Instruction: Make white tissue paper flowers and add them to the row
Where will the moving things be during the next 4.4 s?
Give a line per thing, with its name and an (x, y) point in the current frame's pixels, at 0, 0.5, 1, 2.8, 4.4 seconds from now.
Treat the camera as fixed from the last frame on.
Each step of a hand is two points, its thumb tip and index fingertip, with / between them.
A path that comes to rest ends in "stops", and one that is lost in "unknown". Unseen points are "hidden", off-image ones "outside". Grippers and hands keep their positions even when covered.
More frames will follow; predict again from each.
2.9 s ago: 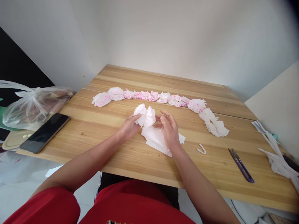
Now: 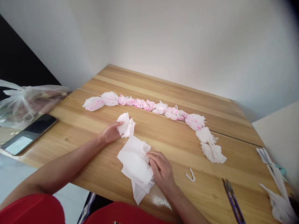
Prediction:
white tissue paper flower: (126, 125) (130, 127) (131, 133) (133, 126) (129, 120)
stack of white tissue sheets: (137, 166) (130, 177) stops
left hand: (124, 122)/(130, 118) (126, 126)/(131, 118) (126, 131)/(134, 128) (132, 123)/(137, 118) (125, 113)/(133, 112)
right hand: (152, 161)/(146, 156) (157, 152)/(152, 143) (136, 136)/(135, 137) (158, 135)/(152, 137) unknown

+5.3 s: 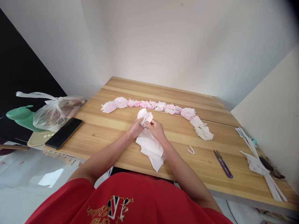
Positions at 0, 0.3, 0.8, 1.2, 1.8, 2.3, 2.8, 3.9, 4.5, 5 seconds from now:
white tissue paper flower: (145, 117) (146, 118) (146, 119) (147, 121) (148, 123) (148, 123) (148, 121) (148, 122) (147, 120) (149, 120)
right hand: (147, 122)/(147, 125) (150, 122)/(149, 124) (149, 124)/(150, 126) (153, 121)/(150, 122) (154, 120)/(151, 123) (157, 119)/(152, 123) (151, 123)/(153, 129) (156, 120)/(154, 127) (154, 121)/(151, 123) (154, 121)/(154, 116)

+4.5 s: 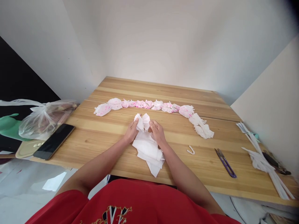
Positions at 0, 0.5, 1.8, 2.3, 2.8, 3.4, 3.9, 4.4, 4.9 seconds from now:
left hand: (138, 118)/(142, 115) (139, 119)/(141, 113) (143, 127)/(139, 112) (144, 124)/(139, 113) (144, 125)/(140, 113) (142, 123)/(139, 112) (144, 125)/(141, 113) (140, 119)/(142, 115) (143, 124)/(144, 116)
right hand: (149, 122)/(147, 125) (150, 122)/(150, 117) (148, 126)/(145, 125) (146, 126)/(145, 125) (147, 125)/(145, 128) (151, 124)/(147, 124) (148, 124)/(147, 124) (150, 123)/(148, 125) (150, 123)/(149, 125)

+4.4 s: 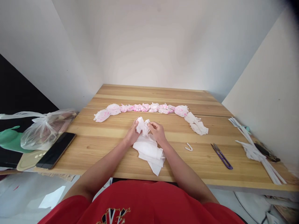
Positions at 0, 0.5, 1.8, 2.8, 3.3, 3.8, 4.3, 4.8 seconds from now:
white tissue paper flower: (143, 126) (142, 127) (138, 122) (135, 119) (136, 120) (136, 121) (140, 121) (147, 123)
left hand: (139, 122)/(140, 118) (141, 126)/(142, 119) (133, 118)/(137, 117) (125, 115)/(132, 113) (128, 118)/(131, 117) (134, 119)/(135, 117) (137, 122)/(136, 116) (143, 125)/(143, 119)
right hand: (148, 124)/(147, 127) (148, 124)/(147, 127) (151, 123)/(152, 118) (148, 125)/(148, 125) (147, 127)/(145, 126) (146, 126)/(146, 122) (144, 126)/(141, 122) (151, 123)/(149, 123)

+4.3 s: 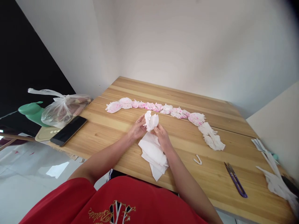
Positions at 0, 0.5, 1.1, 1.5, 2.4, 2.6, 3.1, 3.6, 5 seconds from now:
white tissue paper flower: (151, 121) (157, 124) (153, 121) (154, 123) (155, 124) (157, 125) (155, 124) (152, 123) (152, 124)
left hand: (147, 121)/(147, 114) (153, 126)/(154, 118) (153, 125)/(151, 123) (156, 129)/(153, 123) (152, 126)/(151, 127) (152, 126)/(154, 127) (154, 126)/(154, 118) (151, 127)/(148, 113) (149, 124)/(146, 114)
right hand: (154, 127)/(151, 122) (161, 124)/(160, 124) (161, 125)/(163, 116) (154, 128)/(155, 125) (166, 124)/(163, 117) (158, 127)/(159, 118) (158, 126)/(157, 122) stops

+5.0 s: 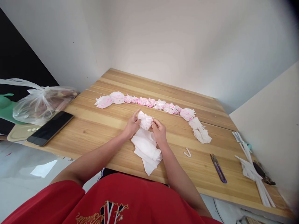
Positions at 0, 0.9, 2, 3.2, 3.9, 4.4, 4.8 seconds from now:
left hand: (143, 120)/(139, 109) (146, 121)/(145, 115) (147, 123)/(147, 121) (143, 121)/(141, 114) (144, 122)/(145, 116) (144, 120)/(142, 114) (147, 121)/(145, 112)
right hand: (152, 122)/(149, 118) (154, 121)/(151, 125) (152, 122)/(150, 125) (145, 125)/(154, 112) (152, 121)/(154, 114) (148, 123)/(151, 113) (152, 122)/(154, 115)

